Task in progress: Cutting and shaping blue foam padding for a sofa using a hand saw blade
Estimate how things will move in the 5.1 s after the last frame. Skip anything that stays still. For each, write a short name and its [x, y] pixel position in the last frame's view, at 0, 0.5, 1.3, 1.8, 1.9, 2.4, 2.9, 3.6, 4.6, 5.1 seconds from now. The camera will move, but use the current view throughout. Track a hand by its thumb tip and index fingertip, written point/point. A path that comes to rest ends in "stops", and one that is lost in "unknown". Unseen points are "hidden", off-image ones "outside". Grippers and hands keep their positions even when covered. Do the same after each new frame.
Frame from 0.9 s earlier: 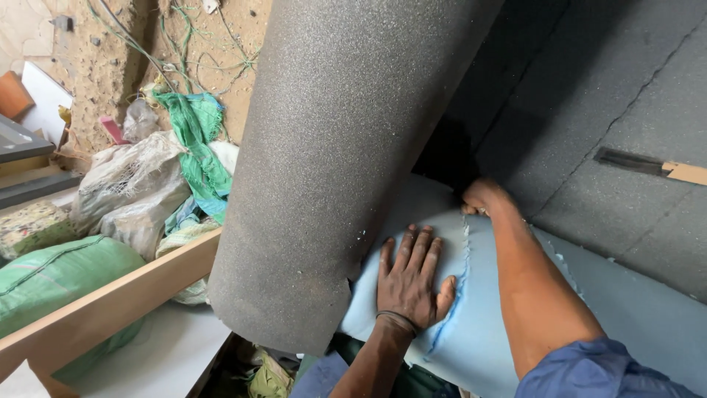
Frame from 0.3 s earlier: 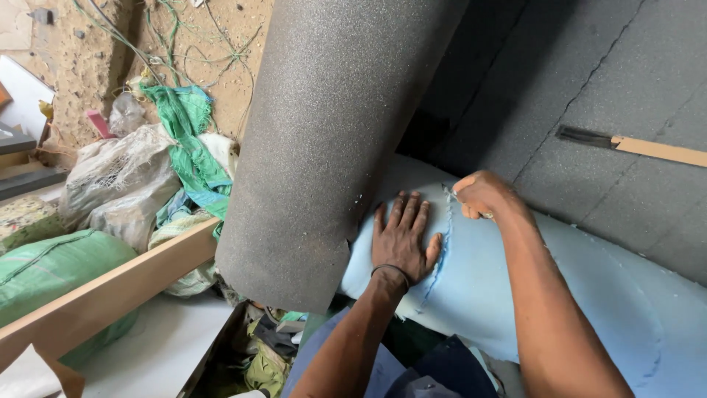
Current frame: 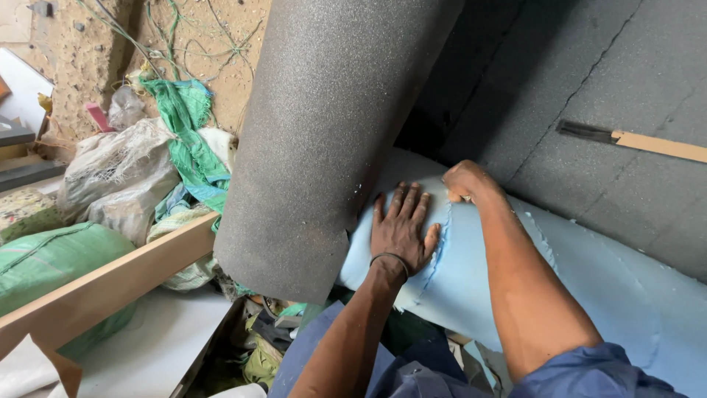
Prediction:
thin metal hand saw blade: hidden hidden [449, 247] [440, 357] [435, 383] outside outside outside outside outside
left hand: [437, 226]/[426, 195] [439, 223]/[427, 194] [409, 282]/[416, 227] [389, 303]/[400, 253] [388, 302]/[397, 254] [405, 305]/[402, 279] outside outside outside outside
right hand: [453, 187]/[447, 184] [458, 211]/[450, 201] [455, 283]/[449, 254] outside/[447, 371] outside/[451, 386] outside outside outside outside outside

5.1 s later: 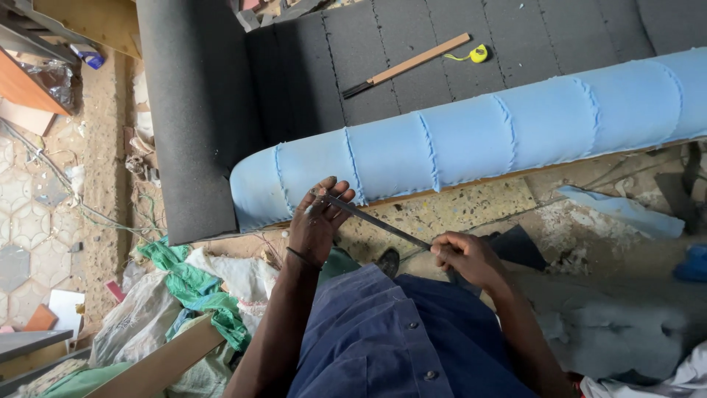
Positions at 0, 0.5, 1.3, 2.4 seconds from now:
thin metal hand saw blade: [376, 221] [389, 224] [471, 139] [706, 174]
left hand: [326, 191]/[333, 180] [351, 187]/[357, 185] [411, 108]/[416, 115] [696, 125]/[699, 116]
right hand: [437, 246]/[431, 247] [439, 255]/[436, 248] [488, 194]/[482, 209] outside

